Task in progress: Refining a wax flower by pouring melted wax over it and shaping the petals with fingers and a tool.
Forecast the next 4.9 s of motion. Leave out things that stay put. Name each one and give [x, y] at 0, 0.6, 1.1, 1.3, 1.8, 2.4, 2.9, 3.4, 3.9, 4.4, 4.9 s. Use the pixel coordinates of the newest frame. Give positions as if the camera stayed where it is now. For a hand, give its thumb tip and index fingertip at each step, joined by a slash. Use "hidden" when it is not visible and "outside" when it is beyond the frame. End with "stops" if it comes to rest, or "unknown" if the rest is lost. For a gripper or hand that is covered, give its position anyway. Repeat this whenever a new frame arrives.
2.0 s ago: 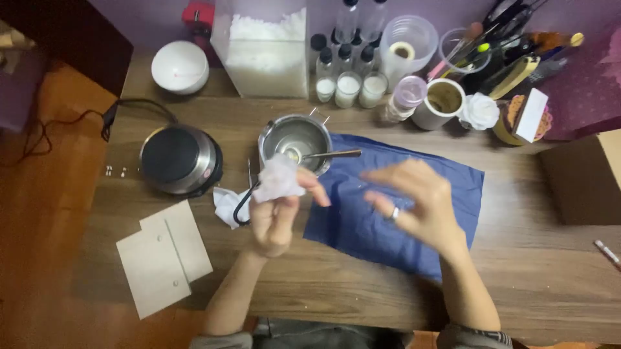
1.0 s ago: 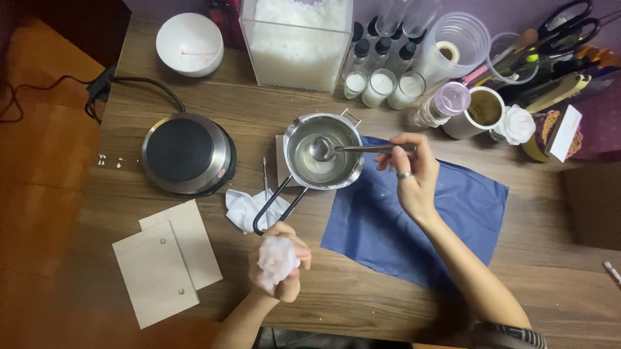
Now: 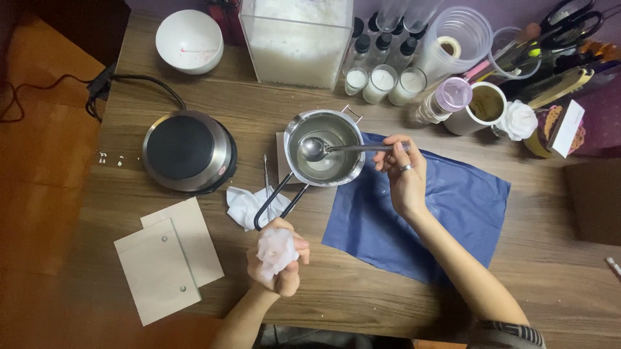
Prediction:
pale pink wax flower on a stick: [277, 250] [299, 210] [283, 199] [281, 203] [308, 224] [357, 224] stops
long-handled metal spoon: [351, 148] [355, 152] [358, 159] [370, 158] [440, 200] [454, 233] stops
left hand: [290, 264]/[293, 248] [309, 216]/[301, 212] [301, 206]/[304, 208] [298, 210]/[303, 214] [331, 222]/[322, 224] [361, 230]/[344, 222] [356, 223]/[343, 225] [353, 224]/[343, 226] [353, 224]/[344, 227] [358, 228]/[341, 226] [358, 227]/[342, 226]
right hand: [397, 144]/[387, 144] [404, 148]/[392, 145] [404, 153]/[391, 150] [413, 154]/[400, 151] [493, 203]/[476, 197] [496, 241]/[481, 235] [496, 244]/[481, 238] stops

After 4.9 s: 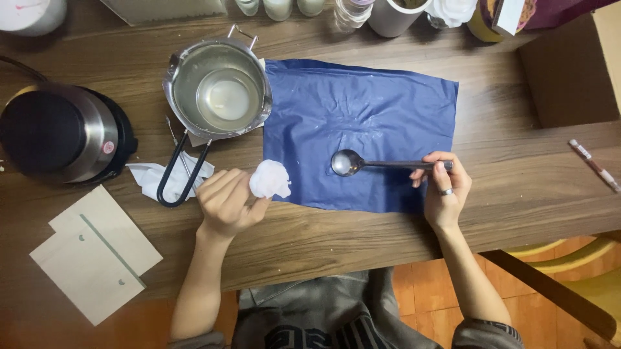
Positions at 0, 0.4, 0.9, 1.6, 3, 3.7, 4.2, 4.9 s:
long-handled metal spoon: [386, 164] [385, 160] [387, 163] [381, 159] [385, 161] [380, 159] [375, 157] [390, 156]
right hand: [440, 162]/[426, 159] [439, 159]/[425, 156] [440, 164]/[426, 161] [433, 159]/[419, 155] [439, 159]/[425, 155] [430, 158]/[417, 155] [427, 155]/[413, 153] [445, 154]/[430, 151]

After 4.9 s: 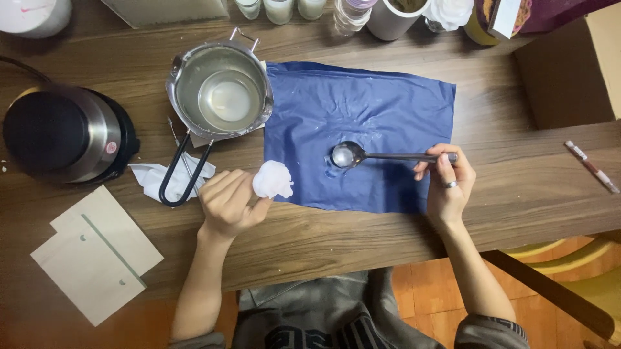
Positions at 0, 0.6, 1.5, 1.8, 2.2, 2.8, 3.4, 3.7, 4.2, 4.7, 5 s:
pale pink wax flower on a stick: [273, 180] [272, 181] [274, 181] [273, 180] [266, 186] [266, 185] [274, 170] [264, 154] [256, 160] [324, 168] [325, 186]
long-handled metal spoon: [389, 156] [385, 158] [383, 159] [389, 152] [371, 116] [322, 83] [282, 84] [266, 90] [255, 92] stops
left hand: [278, 185]/[258, 184] [280, 187]/[258, 184] [278, 185]/[259, 186] [278, 185]/[260, 187] [275, 197]/[256, 193] [268, 206]/[252, 192] [260, 171]/[258, 177] [268, 169]/[253, 176] [266, 172]/[256, 179] [324, 180]/[314, 179] [321, 179]/[319, 183]
right hand: [444, 154]/[429, 152] [437, 158]/[423, 155] [435, 157]/[421, 154] [446, 148]/[432, 145] [439, 104]/[421, 99] [392, 62]/[374, 62] [332, 63]/[316, 65] [299, 75]/[285, 75] [332, 101]/[329, 93] [316, 189]/[319, 169] [325, 191]/[325, 176]

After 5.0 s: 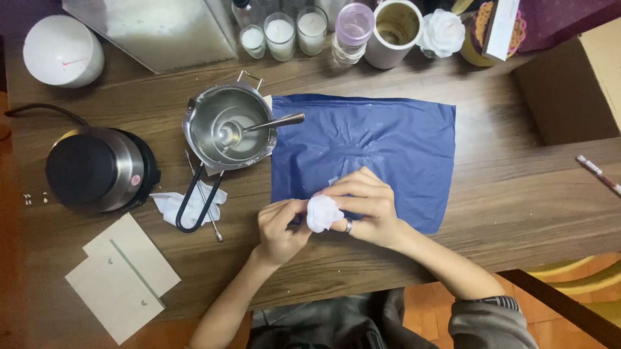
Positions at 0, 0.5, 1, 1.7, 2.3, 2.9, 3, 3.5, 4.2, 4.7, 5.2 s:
pale pink wax flower on a stick: [323, 213] [324, 212] [385, 120] [412, 34] [389, 38] [377, 53] [374, 54] [361, 105] [363, 96] [322, 185] [290, 215]
left hand: [319, 207]/[317, 211] [316, 223]/[319, 193] [304, 205]/[307, 187] [314, 218]/[323, 210] [313, 213]/[322, 209] [310, 207]/[318, 202] [310, 206]/[318, 203] [315, 208]/[322, 202] [323, 209]/[331, 205] [317, 209]/[314, 191] [302, 217]/[298, 196]
right hand: [319, 221]/[320, 206] [334, 214]/[328, 202] [375, 128]/[386, 128] [394, 39]/[417, 49] [385, 52]/[404, 46] [387, 65]/[396, 39] [385, 64]/[395, 34] [378, 69]/[395, 77] [358, 107]/[371, 103] [326, 193]/[332, 195] [310, 204]/[308, 197]

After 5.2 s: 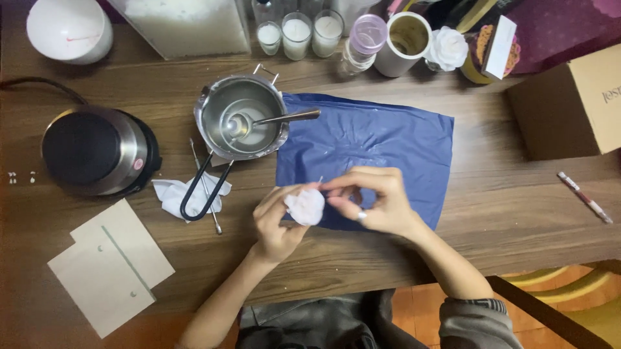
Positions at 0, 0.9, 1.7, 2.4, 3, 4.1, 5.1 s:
pale pink wax flower on a stick: [306, 207] [334, 224] [382, 176] [420, 44] [413, 46] [419, 46] [419, 46]
left hand: [317, 209]/[313, 189] [338, 229]/[323, 221] [333, 206]/[332, 190] [330, 205]/[331, 193] [330, 206]/[332, 194] [322, 199]/[333, 199] [337, 211]/[342, 202]
right hand: [327, 196]/[325, 190] [321, 248]/[312, 210] [362, 191]/[367, 148] [407, 57]/[420, 22] [395, 66]/[413, 19] [355, 227]/[333, 208] [343, 231]/[340, 226]

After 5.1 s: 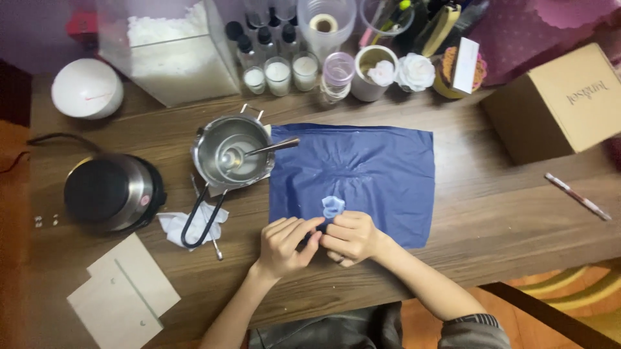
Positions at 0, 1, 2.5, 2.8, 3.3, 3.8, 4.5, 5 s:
left hand: [320, 231]/[325, 222] [302, 229]/[318, 224] [314, 237]/[325, 234] [314, 234]/[323, 232] [312, 231]/[322, 230] [309, 225]/[319, 223] [305, 219]/[314, 214] [309, 213]/[311, 194]
right hand: [328, 250]/[329, 245] [336, 245]/[318, 232] [347, 200]/[348, 198] [346, 192]/[347, 193] [348, 195]/[349, 192] [355, 213]/[351, 219] [351, 183]/[355, 174] [349, 179]/[346, 174]

